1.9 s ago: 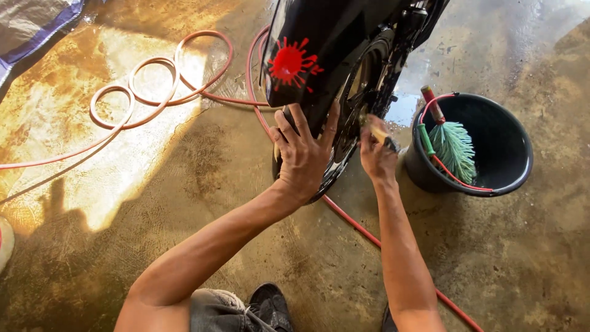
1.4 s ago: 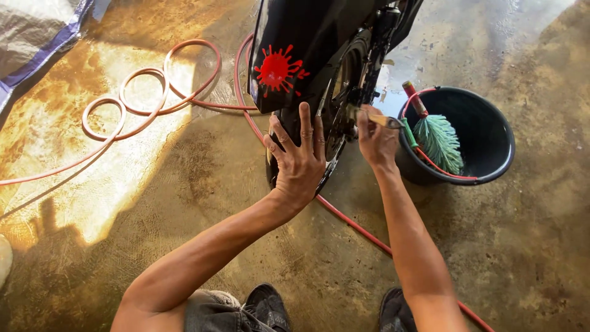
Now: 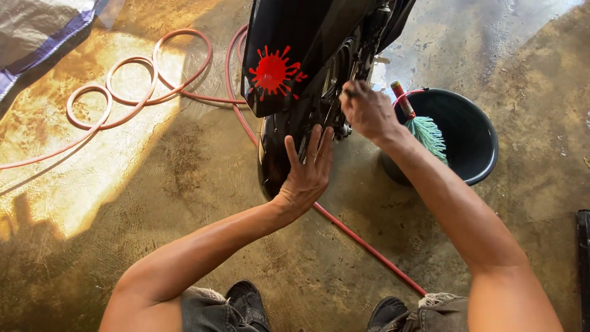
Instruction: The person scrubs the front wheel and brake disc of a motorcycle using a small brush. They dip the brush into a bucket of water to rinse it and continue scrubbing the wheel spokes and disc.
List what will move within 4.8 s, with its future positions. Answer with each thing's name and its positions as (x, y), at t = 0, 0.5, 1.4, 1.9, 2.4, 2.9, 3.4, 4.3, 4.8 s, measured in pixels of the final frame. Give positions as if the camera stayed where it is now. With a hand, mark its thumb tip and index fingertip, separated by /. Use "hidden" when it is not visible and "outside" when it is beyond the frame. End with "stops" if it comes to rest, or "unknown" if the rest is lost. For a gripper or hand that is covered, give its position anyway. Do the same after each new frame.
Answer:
small wooden-handled paintbrush: (349, 93) (354, 93) (369, 79) (325, 111) (330, 102) (320, 103) (318, 100) (330, 90) (325, 99)
left hand: (318, 159)/(330, 136) (323, 163)/(325, 137) (323, 157)/(315, 134) (320, 155)/(297, 140) (313, 138)/(317, 127) (295, 154)/(282, 133) (296, 124)/(288, 96) (297, 137)/(290, 101) (295, 136)/(291, 100)
right hand: (346, 93)/(345, 92) (346, 101)/(347, 107) (351, 81)/(344, 84) (314, 114)/(329, 112) (319, 105)/(325, 96) (313, 115)/(320, 112) (313, 106)/(322, 108) (322, 100)/(335, 109) (320, 107)/(326, 104)

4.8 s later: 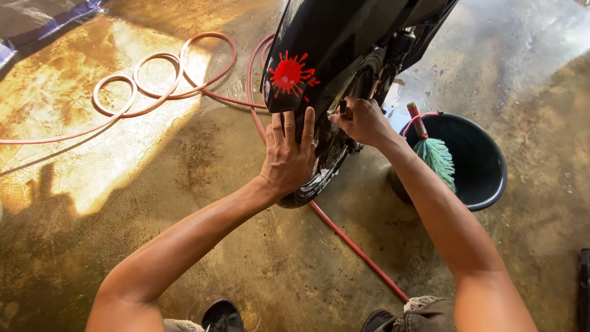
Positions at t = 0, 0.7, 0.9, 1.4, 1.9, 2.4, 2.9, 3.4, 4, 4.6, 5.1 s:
small wooden-handled paintbrush: (342, 111) (354, 93) (350, 98) (349, 101) (365, 89) (351, 100) (344, 112) (350, 96) (353, 103) (345, 112) (344, 108)
right hand: (337, 118)/(342, 116) (345, 94)/(348, 95) (340, 105)/(343, 105) (340, 110)/(348, 121) (354, 89)/(361, 91) (341, 109)/(343, 113) (341, 118)/(345, 127) (344, 103)/(350, 105) (343, 111)/(344, 108) (343, 115)/(344, 125) (337, 116)/(340, 117)

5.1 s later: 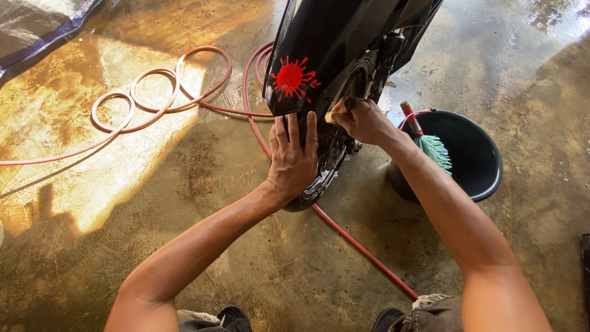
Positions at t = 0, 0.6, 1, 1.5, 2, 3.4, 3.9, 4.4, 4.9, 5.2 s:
small wooden-handled paintbrush: (341, 107) (346, 101) (345, 95) (351, 96) (353, 96) (356, 98) (352, 92) (350, 94) (352, 99) (355, 99)
left hand: (310, 144)/(313, 111) (311, 143)/(313, 112) (313, 148)/(315, 115) (308, 177)/(297, 157) (306, 162)/(300, 140) (323, 132)/(330, 100) (316, 143)/(329, 104) (320, 144)/(336, 111) stops
right hand: (334, 115)/(337, 116) (338, 112)/(340, 110) (340, 102)/(339, 95) (344, 107)/(345, 111) (345, 103)/(345, 102) (343, 105)/(345, 103) (343, 100)/(349, 97) (343, 100)/(351, 100) (344, 110)/(346, 112) (346, 104)/(346, 101)

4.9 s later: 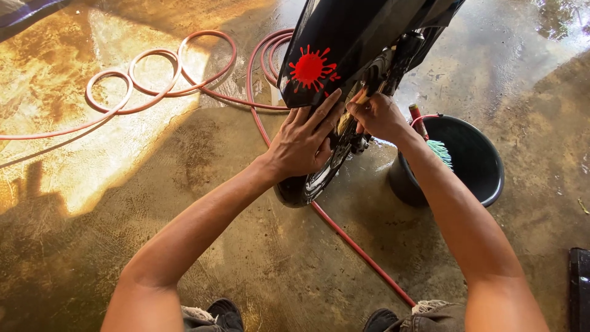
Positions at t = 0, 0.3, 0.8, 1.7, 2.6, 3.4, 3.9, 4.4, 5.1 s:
small wooden-handled paintbrush: (360, 99) (363, 98) (358, 99) (349, 105) (341, 115) (348, 110) (361, 96) (347, 109) (354, 103)
right hand: (351, 109)/(352, 111) (354, 103)/(353, 99) (351, 108)/(351, 102) (340, 112)/(349, 115) (334, 126)/(343, 126) (337, 121)/(342, 111) (352, 99)/(355, 95) (339, 118)/(344, 113) (345, 111)/(351, 108)

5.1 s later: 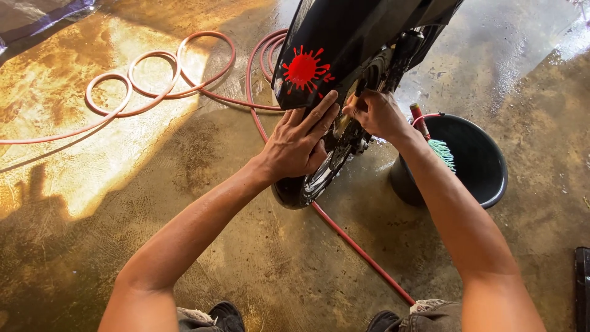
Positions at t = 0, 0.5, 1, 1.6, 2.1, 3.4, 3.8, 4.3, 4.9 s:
left hand: (319, 143)/(340, 106) (319, 142)/(340, 106) (320, 143)/(334, 103) (306, 169)/(307, 139) (308, 146)/(323, 106) (307, 144)/(324, 87) (313, 141)/(326, 87) (310, 137)/(308, 92) (324, 163)/(328, 116)
right hand: (344, 110)/(351, 108) (341, 115)/(349, 110) (343, 111)/(348, 107) (339, 109)/(342, 106) (347, 112)/(350, 108) (345, 109)/(354, 112) (340, 114)/(348, 120) (344, 112)/(347, 113) (346, 115)/(356, 114)

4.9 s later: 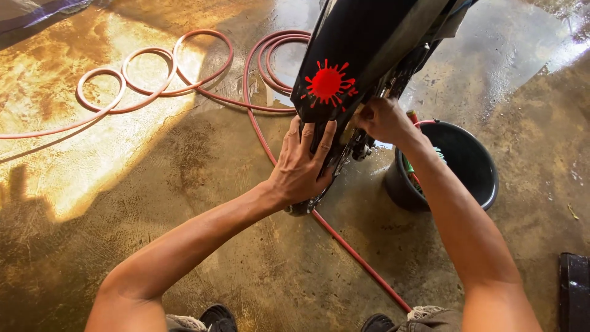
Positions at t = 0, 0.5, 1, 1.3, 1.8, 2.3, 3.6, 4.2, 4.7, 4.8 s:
small wooden-handled paintbrush: (358, 116) (350, 121) (353, 116) (345, 125) (350, 122) (355, 115) (348, 118) (358, 106) (349, 115) (356, 105)
left hand: (328, 167)/(335, 120) (320, 157)/(329, 114) (321, 157)/(329, 114) (320, 157)/(328, 114) (319, 157)/(328, 114) (320, 159)/(328, 114) (308, 187)/(297, 153) (316, 153)/(339, 94) (314, 162)/(305, 112) (310, 170)/(300, 123)
right hand: (350, 120)/(359, 119) (341, 131)/(348, 128) (347, 123)/(358, 123) (337, 133)/(341, 134) (342, 128)/(346, 126) (347, 119)/(352, 121) (338, 125)/(349, 128) (348, 111)/(351, 111) (341, 120)/(344, 116) (349, 109)/(352, 105)

